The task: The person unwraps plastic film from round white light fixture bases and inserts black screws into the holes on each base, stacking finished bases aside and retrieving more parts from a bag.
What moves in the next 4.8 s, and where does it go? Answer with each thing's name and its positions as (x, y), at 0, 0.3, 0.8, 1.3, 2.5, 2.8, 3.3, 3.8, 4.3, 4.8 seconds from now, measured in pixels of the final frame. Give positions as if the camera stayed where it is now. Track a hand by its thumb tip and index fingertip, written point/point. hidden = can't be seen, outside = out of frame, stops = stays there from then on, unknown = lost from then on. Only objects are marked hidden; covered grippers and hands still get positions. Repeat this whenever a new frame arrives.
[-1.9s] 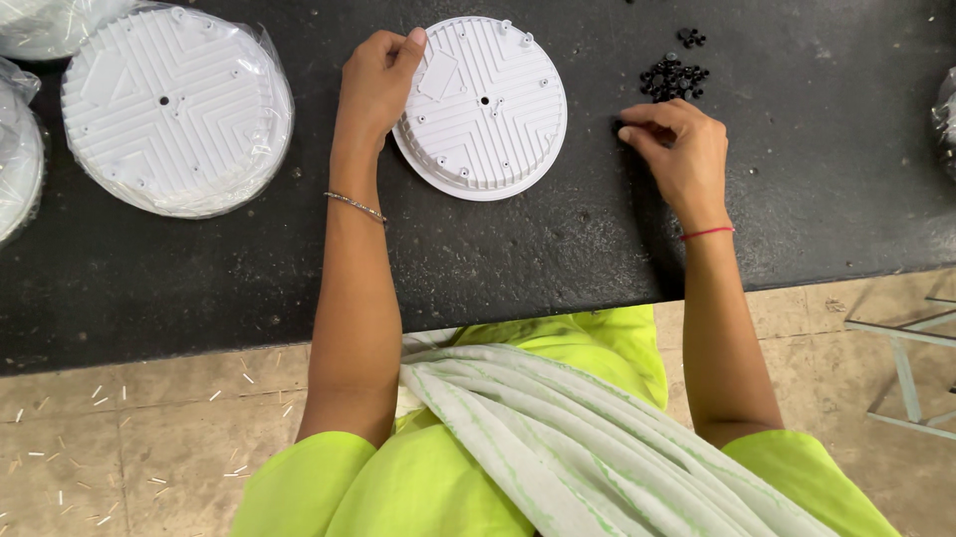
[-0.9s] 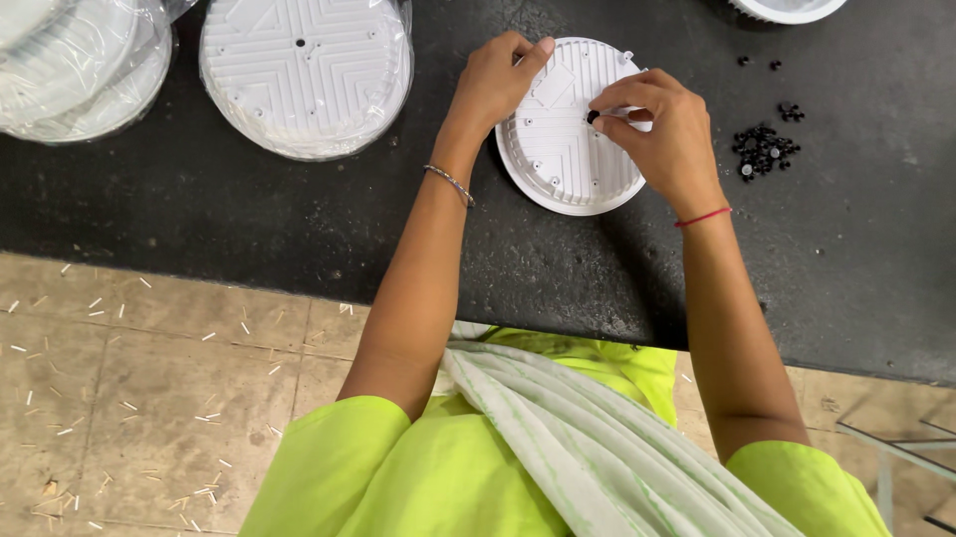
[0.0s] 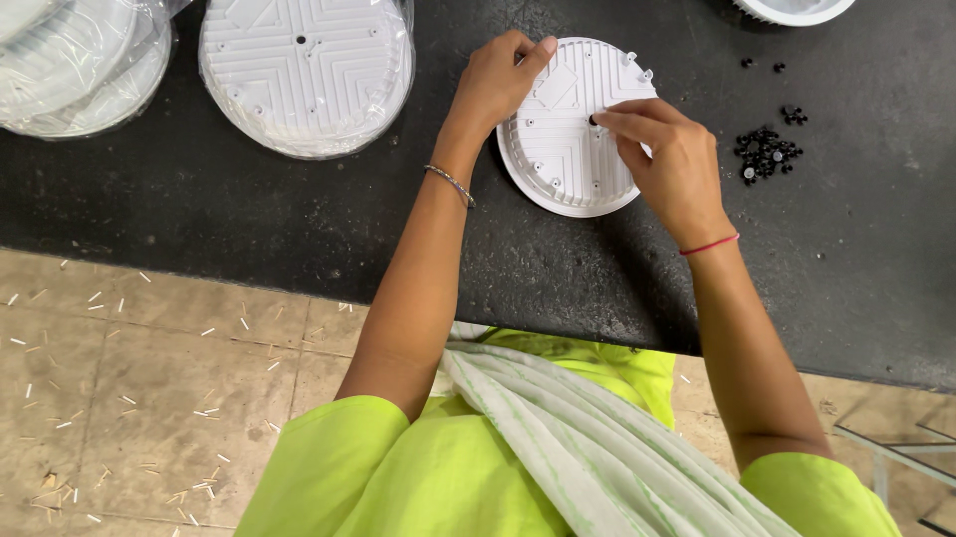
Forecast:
white round light base: (580, 127) (578, 128) (576, 127) (586, 118) outside outside outside outside outside outside
left hand: (551, 43)/(534, 62) (551, 46)/(533, 63) (549, 45)/(529, 61) (567, 45)/(544, 39) outside outside outside outside (544, 0)/outside (547, 12)/(540, 2)
right hand: (619, 136)/(601, 117) (620, 138)/(596, 123) (648, 140)/(597, 127) (682, 126)/(688, 83) outside (771, 8)/outside (776, 6)/outside (780, 5)/outside (777, 1)/outside (744, 74)/(757, 43)

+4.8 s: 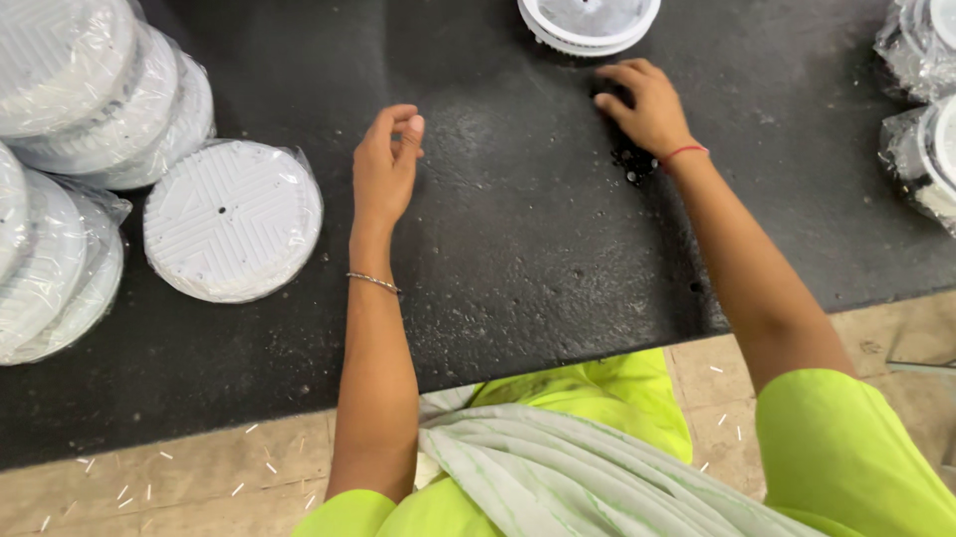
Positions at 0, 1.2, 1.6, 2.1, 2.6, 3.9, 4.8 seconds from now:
white round ribbed light base pair: (232, 219) (238, 210) (294, 193) (447, 177) (535, 177) (551, 201) (503, 202)
clear plastic film wrapper: (235, 219) (245, 208) (300, 192) (453, 178) (540, 183) (555, 203) (513, 200)
left hand: (418, 118)/(414, 112) (218, 246)/(188, 262) (289, 227)/(237, 231) (458, 210)/(380, 149) (540, 172)/(512, 105) (569, 194)/(552, 156) (496, 152)/(492, 156)
right hand: (606, 101)/(604, 76) (532, 169)/(523, 162) (526, 173)/(516, 166) (538, 152)/(536, 104) (558, 192)/(555, 104) (577, 180)/(561, 143) (548, 175)/(528, 146)

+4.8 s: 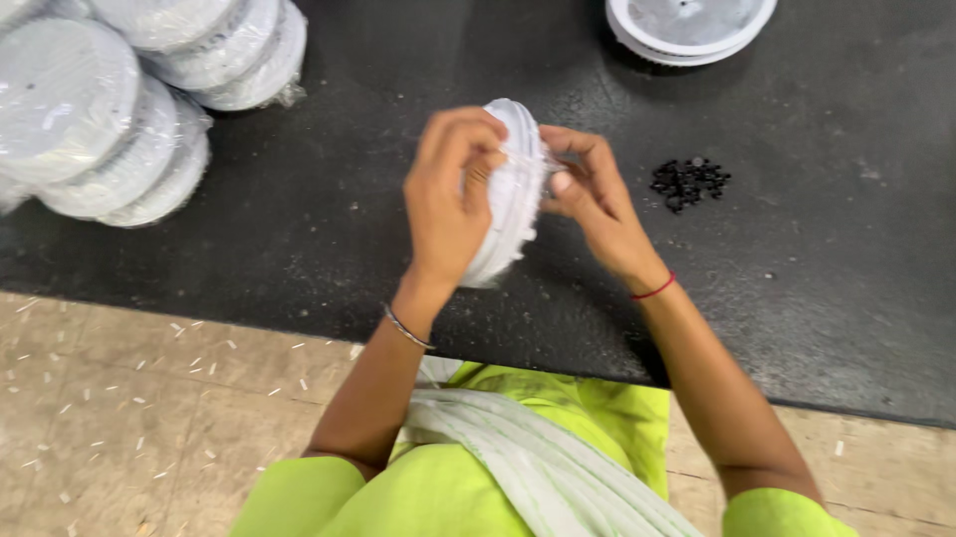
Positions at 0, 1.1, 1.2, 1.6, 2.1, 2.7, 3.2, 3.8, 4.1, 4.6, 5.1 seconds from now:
white round ribbed light base pair: (502, 191) (500, 218) (496, 218) (494, 205) (503, 209) (514, 226) (517, 234) (530, 222) (541, 222) stops
clear plastic film wrapper: (508, 191) (509, 220) (506, 219) (500, 199) (517, 203) (531, 219) (565, 233) (577, 205) (580, 202) (623, 214) (584, 172)
left hand: (498, 140)/(494, 143) (494, 157)/(493, 153) (478, 138)/(475, 138) (468, 122)/(469, 126) (503, 116)/(506, 121) (527, 151)/(517, 153) (586, 173)/(575, 176) (542, 160)/(525, 153) (497, 118)/(490, 120) (509, 153)/(510, 156) (448, 117)/(438, 123)
right hand: (560, 176)/(550, 143) (562, 179)/(553, 179) (557, 184)/(549, 172) (547, 195)/(545, 154) (557, 214)/(567, 206) (594, 185)/(595, 205) (579, 197)/(582, 155) (633, 141)/(624, 141) (673, 131)/(664, 118) (664, 171)/(665, 147) (668, 149)/(682, 111)

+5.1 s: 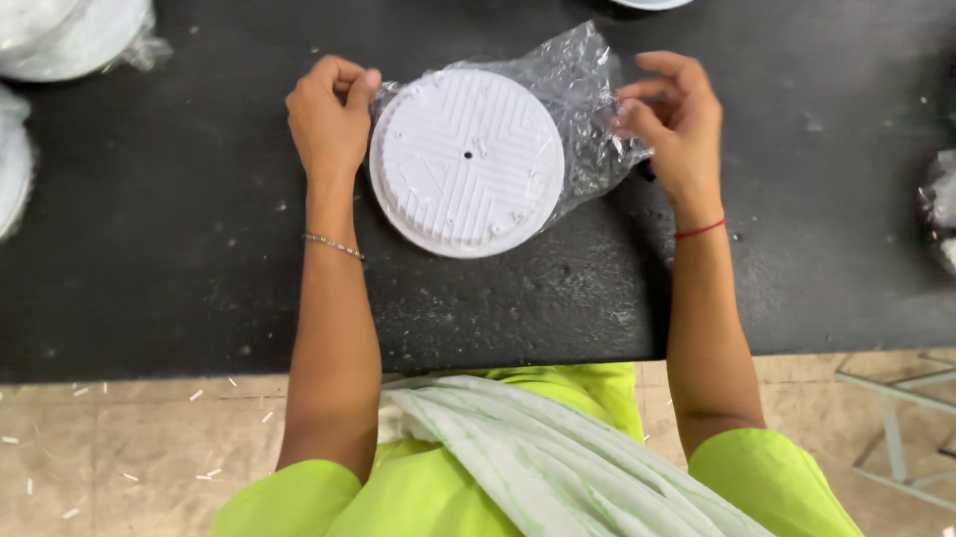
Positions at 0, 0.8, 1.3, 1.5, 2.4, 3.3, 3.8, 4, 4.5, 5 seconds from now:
white round ribbed light base pair: (466, 161) (482, 143) (549, 35) (554, 38) (550, 34) (556, 33) (548, 43) (554, 36) (545, 46) (543, 46)
clear plastic film wrapper: (545, 134) (531, 112) (393, 89) (376, 91) hidden hidden hidden hidden hidden hidden
white plastic bag: hidden hidden hidden hidden (296, 316) (282, 337) (232, 336) (182, 339) (206, 343) (230, 344)
left hand: (376, 72)/(363, 80) (401, 68)/(385, 79) (203, 43)/(232, 36) (284, 4)/(257, 14) unknown
right hand: (633, 104)/(647, 61) (574, 110)/(562, 103) (623, 79)/(616, 83) (622, 90)/(616, 100) (641, 84)/(637, 88) (654, 82)/(652, 84) (648, 88)/(644, 87) (656, 91)/(654, 90) (647, 90)/(640, 86) (646, 91)/(643, 89)

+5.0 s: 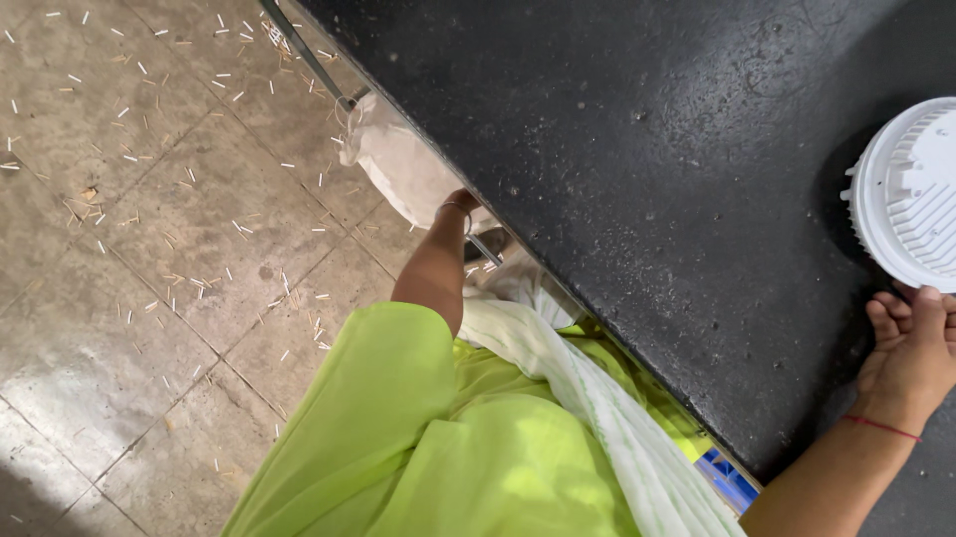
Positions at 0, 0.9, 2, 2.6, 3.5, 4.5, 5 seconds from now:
white round ribbed light base pair: (911, 194) (905, 192) (922, 191) (875, 199) stops
white plastic bag: (400, 161) (394, 135) (416, 154) (388, 155) (420, 168) (342, 262) (400, 245)
left hand: (510, 178)/(514, 153) (491, 152)/(486, 151) (511, 123)/(504, 111) (458, 181)/(430, 121) (360, 114)/(364, 68) (256, 226)/(249, 170) (318, 279)/(312, 243)
right hand: (930, 302)/(927, 297) (922, 295)/(907, 285) (907, 296)/(899, 298) (920, 299)/(903, 285) (550, 302)/(542, 289) (456, 301)/(433, 274) (474, 290)/(469, 291)

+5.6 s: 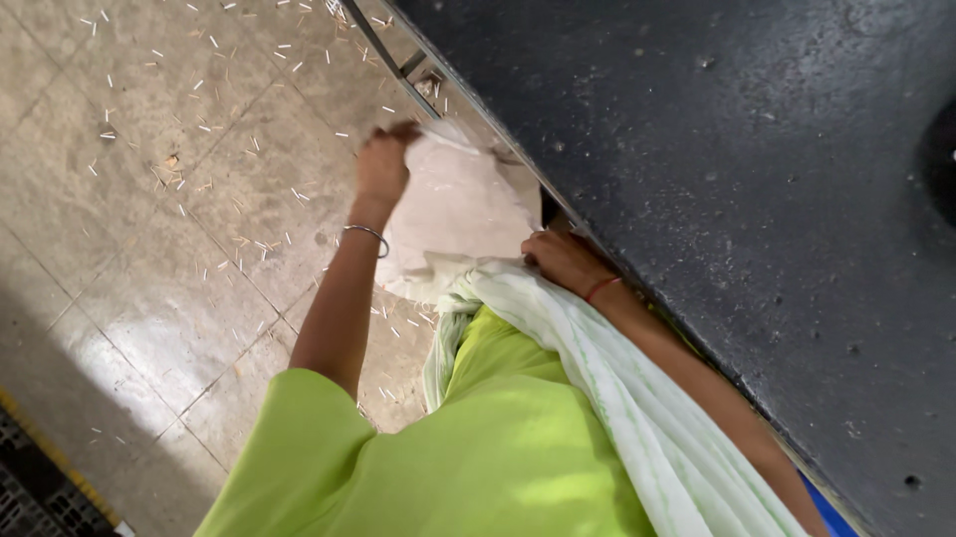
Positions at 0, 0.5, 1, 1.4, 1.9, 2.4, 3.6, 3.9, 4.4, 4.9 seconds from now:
white plastic bag: (459, 209) (468, 202) (455, 201) (437, 202) (375, 255) (364, 290) (453, 232) (458, 247) stops
left hand: (398, 155)/(428, 139) (442, 142)/(440, 132) (478, 230)/(479, 203) (490, 246)/(440, 201) (491, 264)/(457, 214) (447, 247)/(416, 212) (476, 227)/(469, 225) (475, 206)/(488, 188) (712, 402)/(820, 379) outside
right hand: (530, 258)/(531, 263) (527, 255)/(528, 258) (517, 234)/(533, 200) (483, 227)/(493, 224) (454, 302)/(468, 296) (486, 383)/(474, 388) (510, 242)/(528, 210) (529, 298)/(530, 272) (682, 374)/(672, 327) (681, 383)/(673, 337)

